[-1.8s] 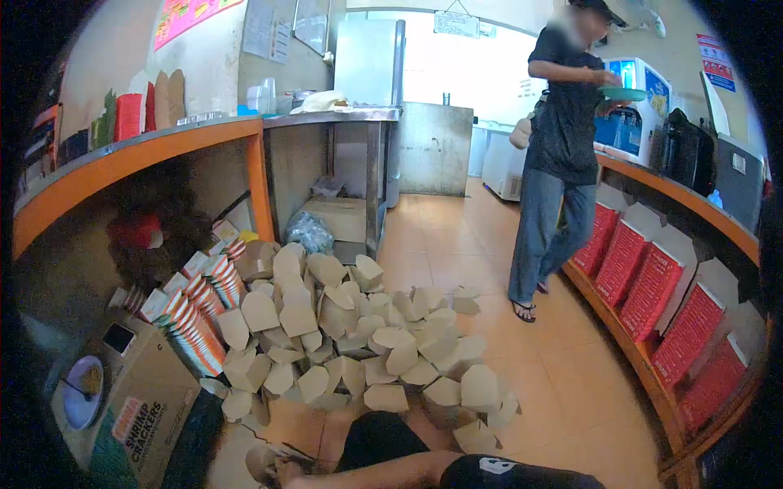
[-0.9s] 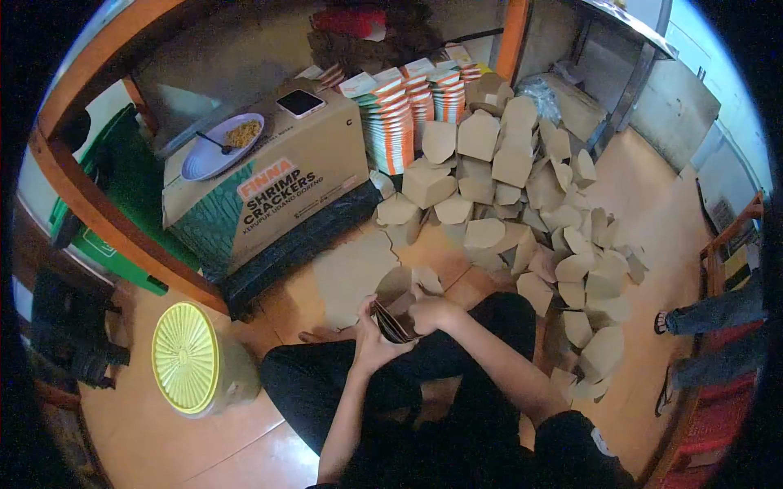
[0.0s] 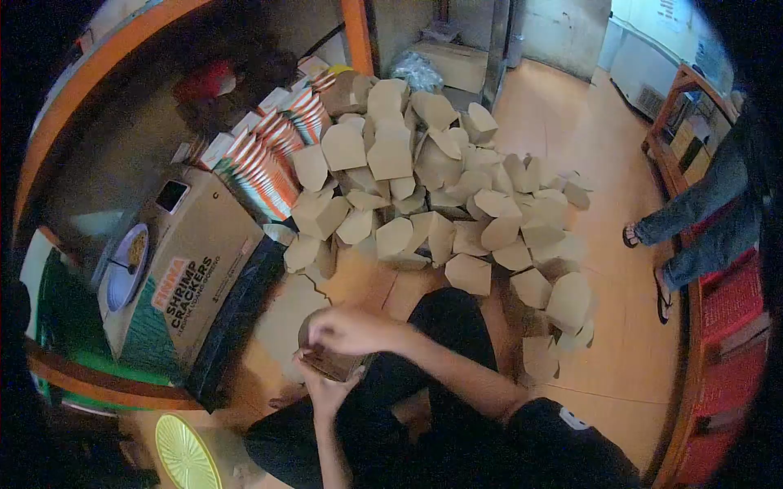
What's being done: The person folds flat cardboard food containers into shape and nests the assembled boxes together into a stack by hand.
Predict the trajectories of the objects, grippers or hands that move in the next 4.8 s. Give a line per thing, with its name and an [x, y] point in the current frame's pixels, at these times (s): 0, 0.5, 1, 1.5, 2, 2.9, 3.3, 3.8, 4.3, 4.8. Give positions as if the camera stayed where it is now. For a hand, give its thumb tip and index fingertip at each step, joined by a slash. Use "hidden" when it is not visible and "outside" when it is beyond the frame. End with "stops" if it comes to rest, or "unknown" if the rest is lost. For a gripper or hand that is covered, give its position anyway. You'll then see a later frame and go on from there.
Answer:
stack of nested brown cardboard boxes: [330, 347] [338, 346] [325, 345] [325, 345] [335, 363] [340, 343] [341, 343] [333, 341] stops
brown cardboard food box: [433, 235] [429, 211] [364, 356] [425, 315] [335, 342] [343, 331] hidden hidden hidden hidden
brown cardboard food box: [398, 241] [398, 241] [398, 241] [398, 241] [398, 241] [398, 241] [398, 241] [398, 241] [402, 262] [311, 387]
left hand: [361, 369]/[314, 350] [372, 382]/[299, 346] [390, 382]/[325, 349] [383, 401]/[307, 364] [352, 379]/[307, 358] [357, 372]/[307, 350] [360, 368]/[308, 357] [364, 368]/[312, 352] [351, 376]/[275, 348] [340, 434]/[261, 362]
right hand: [320, 344]/[318, 342] [446, 222]/[448, 192] [411, 307]/[385, 303] [416, 340]/[391, 286] [351, 367]/[312, 328] [342, 368]/[337, 352] [360, 364]/[353, 354] [342, 358]/[340, 352] [409, 246]/[408, 238] [391, 375]/[368, 378]

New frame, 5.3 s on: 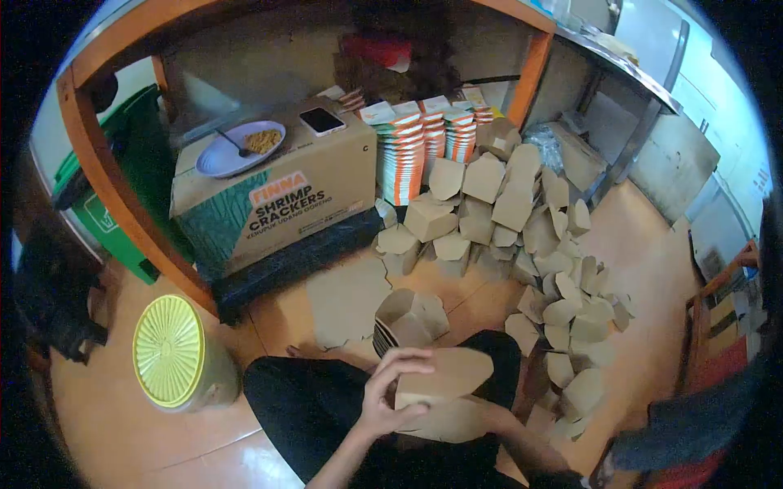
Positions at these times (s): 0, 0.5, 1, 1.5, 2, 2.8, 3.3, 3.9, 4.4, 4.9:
stack of nested brown cardboard boxes: [409, 323] [390, 339] [398, 340] [408, 326] [407, 326] [393, 323] [407, 321] [407, 321] [409, 330] [402, 338]
brown cardboard food box: [443, 391] [410, 321] [421, 318] [416, 316] hidden hidden hidden hidden hidden hidden
brown cardboard food box: [521, 331] [521, 331] [521, 331] [521, 331] [521, 331] [521, 331] [516, 304] [473, 347] [471, 307] [420, 318]
left hand: [434, 413]/[428, 369] [417, 362]/[391, 316] [412, 360]/[381, 323] [416, 362]/[383, 306] [420, 358]/[386, 317] [412, 360]/[377, 314] [430, 365]/[382, 314] [469, 389]/[471, 349] [416, 369]/[393, 312] [410, 356]/[380, 315]
right hand: [439, 430]/[421, 401] [418, 351]/[398, 310] [418, 339]/[401, 310] [405, 348]/[392, 325] [407, 344]/[406, 337] [440, 323]/[433, 314] [527, 309]/[527, 304] [491, 385]/[472, 371] [474, 318]/[460, 264] [415, 349]/[396, 309]

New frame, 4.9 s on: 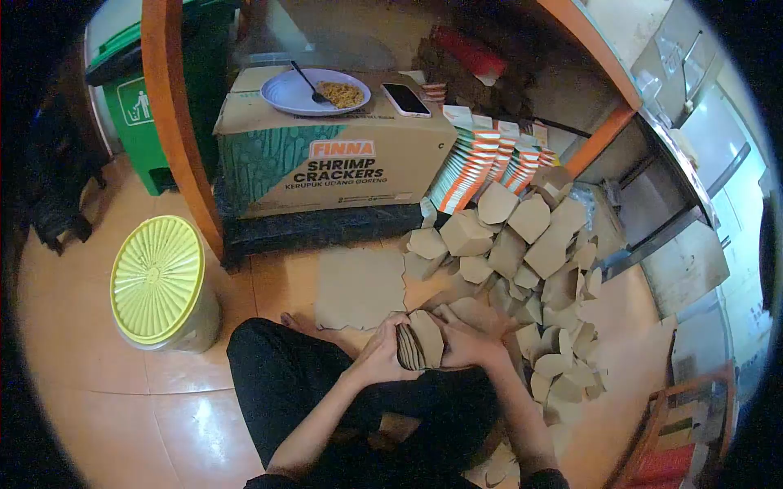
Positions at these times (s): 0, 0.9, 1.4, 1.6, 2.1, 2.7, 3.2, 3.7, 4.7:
stack of nested brown cardboard boxes: [414, 345] [429, 333] [420, 325] [421, 328] [430, 326] [430, 326] [421, 341] [416, 344] [429, 334]
brown cardboard food box: hidden [531, 341] [531, 341] [531, 341] [566, 338] [480, 416] [493, 341] [448, 329] [442, 322]
left hand: [422, 367]/[409, 319] [434, 366]/[418, 319] [426, 366]/[412, 315] [423, 367]/[401, 315] [483, 390]/[492, 341] [481, 399]/[479, 369] [434, 368]/[427, 315] [426, 362]/[415, 318] [435, 365]/[425, 314]
right hand: [428, 361]/[421, 316] [432, 350]/[430, 333] [415, 359]/[414, 352] [493, 336]/[487, 326] [566, 352]/[569, 350] [484, 451]/[469, 419] [490, 361]/[488, 314] [442, 356]/[445, 310] [417, 344]/[423, 321]

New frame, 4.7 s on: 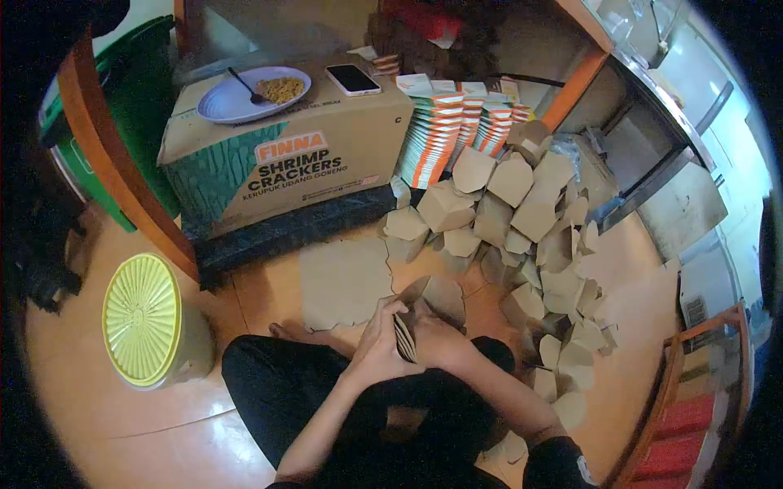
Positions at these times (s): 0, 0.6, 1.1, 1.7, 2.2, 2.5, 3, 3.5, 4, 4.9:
brown cardboard food box: [524, 303] [524, 303] [524, 303] [550, 295] [506, 383] [556, 328] [454, 319] [438, 312] [432, 311] hidden
left hand: [426, 359]/[404, 308] [430, 362]/[402, 308] [432, 361]/[406, 310] [455, 380]/[446, 297] [475, 425]/[505, 387] [435, 386]/[413, 315] [421, 359]/[398, 304] [424, 358]/[397, 307] [426, 358]/[399, 305] [441, 355]/[419, 307]
right hand: [407, 336]/[410, 310] [423, 342]/[416, 326] [492, 300]/[488, 286] [556, 323]/[554, 316] [495, 413]/[484, 385] [510, 359]/[509, 308] [459, 353]/[448, 288] [439, 349]/[433, 309] [436, 350]/[442, 331] [410, 342]/[414, 332]

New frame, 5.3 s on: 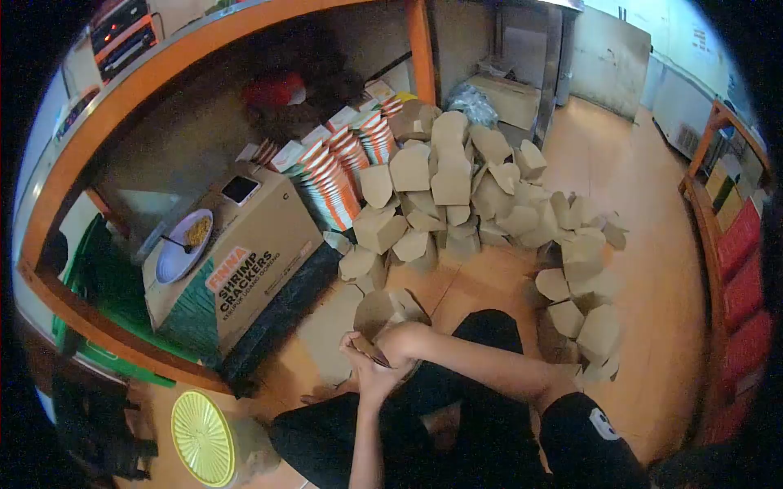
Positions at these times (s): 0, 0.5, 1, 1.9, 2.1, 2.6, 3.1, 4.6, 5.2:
stack of nested brown cardboard boxes: [387, 330] [378, 331] [394, 333] [394, 333] [394, 333] [389, 340] [386, 348] [386, 332] [383, 331]
brown cardboard food box: [552, 286] [552, 286] [535, 281] [466, 374] [497, 377] [422, 294] [386, 323] [390, 317] hidden
left hand: [412, 358]/[357, 334] [402, 359]/[366, 335] [412, 365]/[362, 361] [462, 401]/[419, 368] [481, 413]/[449, 376] [401, 373]/[352, 327] [398, 366]/[355, 337] [410, 358]/[354, 336] [410, 358]/[377, 332]
right hand: [393, 364]/[397, 355] [382, 348]/[379, 345] [541, 286]/[546, 281] [508, 379]/[485, 369] [522, 403]/[494, 389] [428, 325]/[405, 299] [403, 353]/[388, 326] [395, 356]/[403, 347] [381, 350]/[381, 346]

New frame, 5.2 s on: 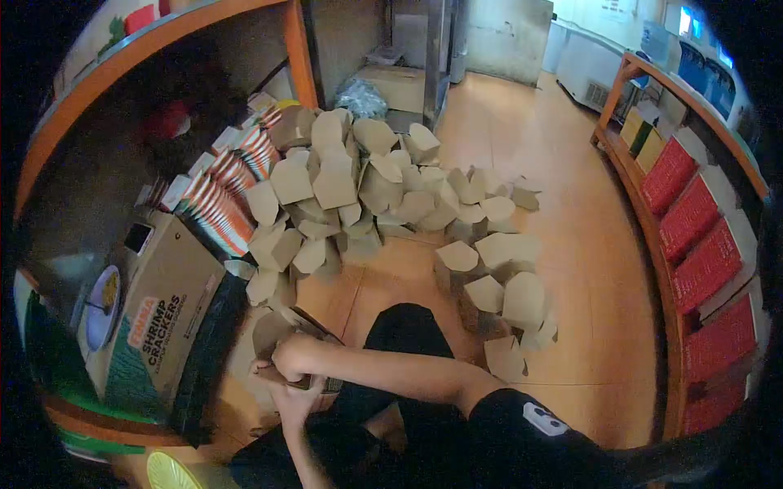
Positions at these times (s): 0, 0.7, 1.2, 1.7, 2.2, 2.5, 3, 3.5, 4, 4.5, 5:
stack of nested brown cardboard boxes: [294, 352] [285, 351] [285, 351] [285, 351] [290, 375] [291, 379] [292, 378] [291, 376] [296, 370] [302, 358] [296, 353]
brown cardboard food box: [456, 260] [430, 229] [288, 418] [350, 420] [285, 339] [289, 351] [284, 354] [294, 339] [299, 337] [290, 334] [284, 335]
left hand: [326, 374]/[287, 355] [274, 411]/[260, 416] [321, 447]/[238, 402] [356, 457]/[287, 418] [312, 386]/[261, 367] [312, 383]/[260, 372] [313, 383]/[262, 367] [313, 384]/[260, 364] [318, 382]/[262, 364] [319, 383]/[271, 380] [317, 375]/[312, 377]
right hand: [296, 372]/[298, 367] [453, 242]/[443, 234] [376, 424]/[363, 428] [369, 425]/[347, 403] [299, 369]/[273, 327] [297, 384]/[268, 347] [285, 385]/[273, 358] [305, 374]/[281, 336] [312, 352]/[304, 337] [312, 358]/[305, 340] [314, 362]/[305, 332]

